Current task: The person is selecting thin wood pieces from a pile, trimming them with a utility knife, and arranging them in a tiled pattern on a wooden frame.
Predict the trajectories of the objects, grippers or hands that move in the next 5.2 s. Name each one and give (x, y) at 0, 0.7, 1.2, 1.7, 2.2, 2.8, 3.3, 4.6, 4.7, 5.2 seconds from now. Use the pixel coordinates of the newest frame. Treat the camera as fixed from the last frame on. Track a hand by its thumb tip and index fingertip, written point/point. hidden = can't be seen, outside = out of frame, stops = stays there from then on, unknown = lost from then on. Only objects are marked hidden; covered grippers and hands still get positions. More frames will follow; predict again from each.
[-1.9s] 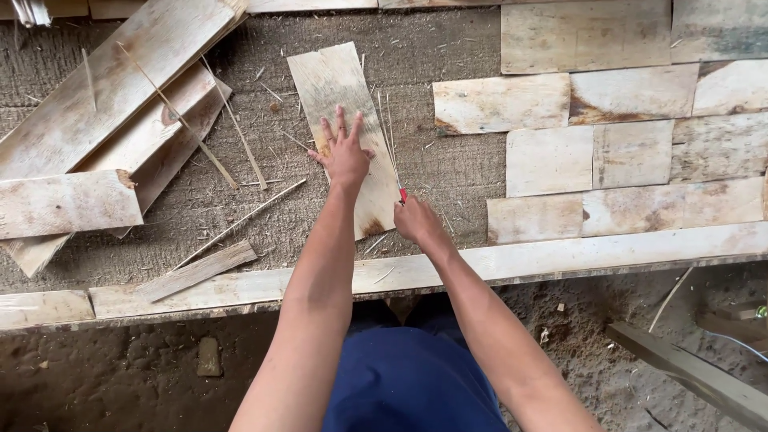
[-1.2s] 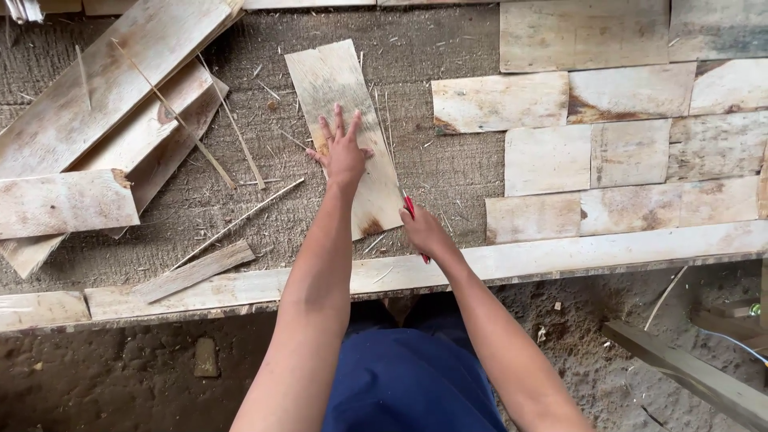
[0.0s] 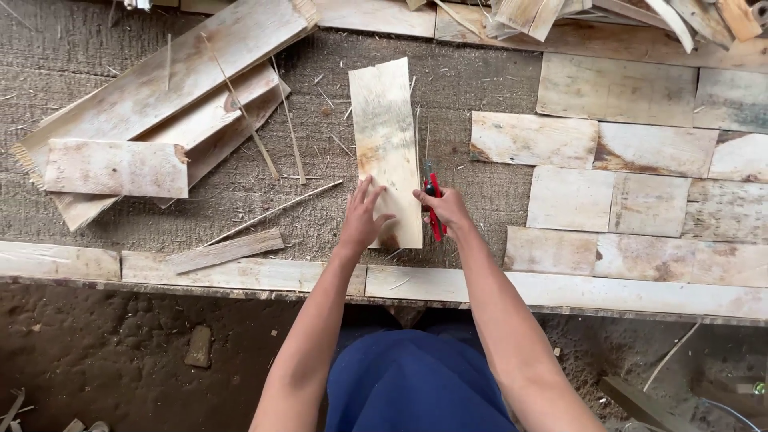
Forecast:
stained rectangular wood veneer piece: (386, 155) (387, 155) (362, 139) (360, 136) stops
red utility knife: (433, 200) (441, 201) (434, 188) (408, 175) (407, 175) (406, 177) (406, 178) (406, 174) (406, 174) (405, 190)
left hand: (395, 218)/(386, 188) (372, 177)/(352, 162) (362, 165)/(335, 147) (394, 188)/(390, 156) (395, 188)/(391, 155) (394, 190)/(389, 157) (394, 190)/(390, 157) (394, 190)/(391, 152) stops
right hand: (413, 195)/(422, 200) (421, 189)/(427, 194) (413, 184)/(415, 187) (394, 187)/(405, 187) (395, 184)/(407, 185) (394, 187)/(406, 188) (395, 190)/(405, 192) (394, 182)/(405, 182) (396, 183)/(406, 182) (394, 203)/(408, 201)

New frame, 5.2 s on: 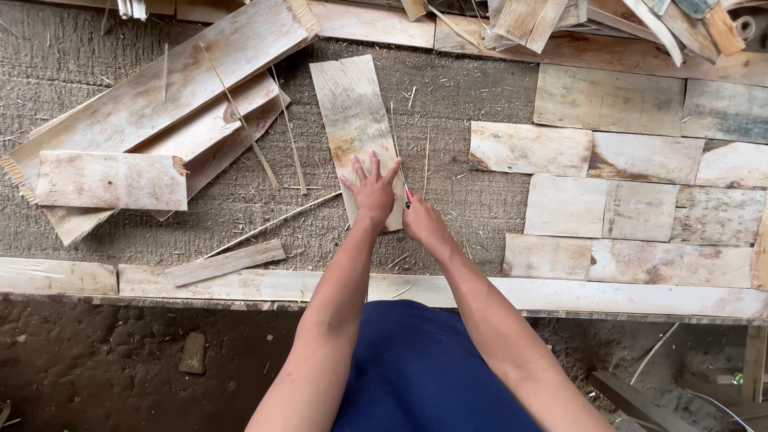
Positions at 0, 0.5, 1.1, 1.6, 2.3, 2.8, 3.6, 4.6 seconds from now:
stained rectangular wood veneer piece: (356, 144) (357, 143) (361, 143) (365, 146) (359, 151) (326, 157) (293, 187) (368, 198)
red utility knife: (409, 200) (411, 204) (415, 220) (433, 224) (407, 229) (404, 228) (408, 166) (462, 196)
left hand: (395, 198)/(398, 164) (395, 199)/(400, 162) (396, 198)/(399, 162) (375, 196)/(366, 162) (325, 179)/(332, 175) (306, 169)/(322, 175) (292, 176)/(311, 181) (384, 182)/(404, 209)
right hand: (399, 214)/(411, 211) (402, 218)/(413, 216) (406, 231)/(415, 228) (418, 227)/(425, 233) (390, 239)/(399, 239) (383, 246)/(390, 238) (397, 181)/(405, 187) (432, 195)/(437, 175)

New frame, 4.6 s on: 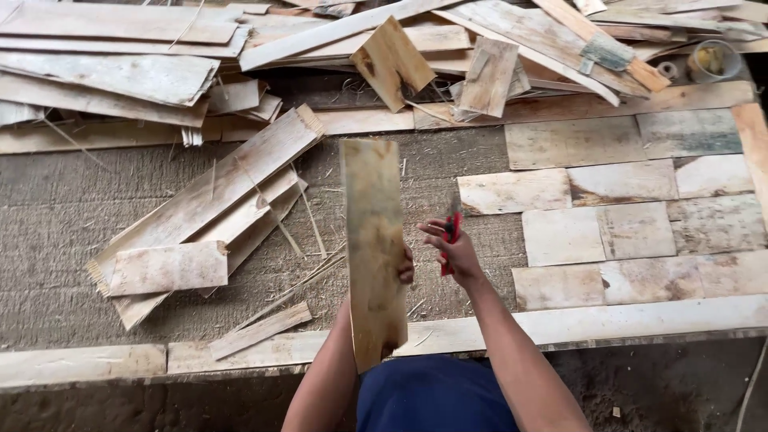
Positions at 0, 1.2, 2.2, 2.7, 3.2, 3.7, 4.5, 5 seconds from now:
stained rectangular wood veneer piece: (373, 250) (439, 232) (436, 218) (444, 166) (438, 154) stops
red utility knife: (451, 235) (445, 255) (539, 216) (535, 169) (525, 156) (522, 151) stops
left hand: (385, 234)/(405, 255) (373, 258)/(364, 247) (389, 240)/(350, 226) (411, 204)/(369, 169) (405, 184)/(369, 154) (403, 181)/(372, 151) (393, 184)/(363, 163) (391, 184)/(363, 163)
right hand: (426, 238)/(428, 222) (437, 259)/(433, 253) (518, 222)/(523, 215) (518, 175)/(521, 171) (510, 164)/(510, 160) stops

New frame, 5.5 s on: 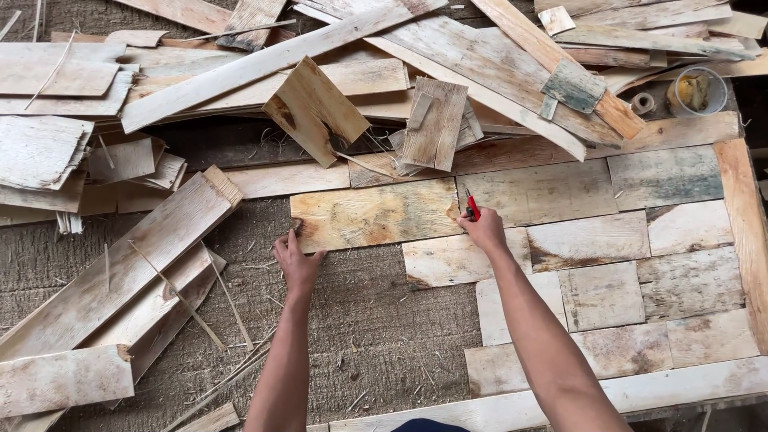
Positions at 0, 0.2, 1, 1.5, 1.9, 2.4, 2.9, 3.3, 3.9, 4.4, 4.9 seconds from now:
red utility knife: (473, 211) (473, 211) (473, 211) (501, 224) (534, 249) (532, 253) (519, 239) (479, 217) (469, 210) (474, 214) (482, 283)
left hand: (326, 255)/(293, 231) (325, 256)/(294, 232) (324, 258)/(293, 233) (370, 263)/(363, 250) (412, 288)/(398, 269) (411, 291)/(403, 271) (342, 265)/(332, 247) (335, 263)/(315, 239) (334, 261)/(311, 239) (333, 266)/(307, 242) (350, 324)/(340, 303)
right hand: (459, 221)/(460, 218) (459, 221)/(460, 217) (459, 221)/(460, 218) (485, 231)/(487, 229) (517, 255)/(526, 252) (518, 260)/(531, 252) (503, 242)/(507, 239) (468, 220)/(469, 220) (458, 217)/(458, 210) (459, 216)/(460, 209) (470, 275)/(469, 275)

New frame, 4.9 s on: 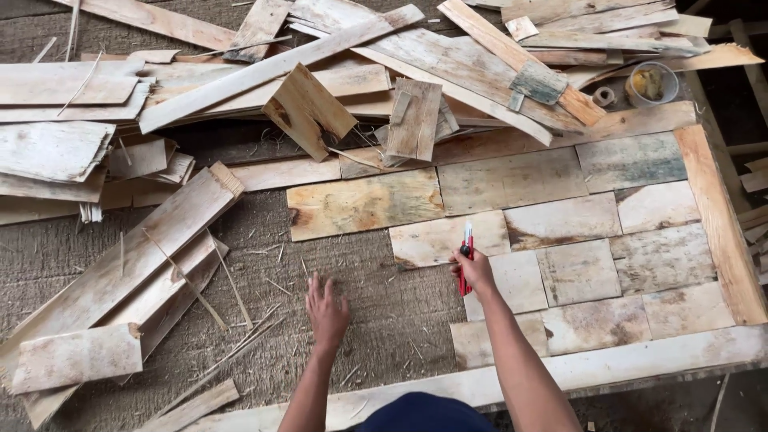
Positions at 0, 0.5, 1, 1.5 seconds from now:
red utility knife: (466, 259) (463, 303) (447, 326) (443, 331)
left hand: (344, 298)/(334, 280) (353, 357)/(345, 327) (353, 361)/(348, 331) (342, 355)/(340, 331)
right hand: (454, 252)/(453, 253) (450, 295)/(450, 293) (429, 323)/(431, 317) (428, 329)/(429, 321)

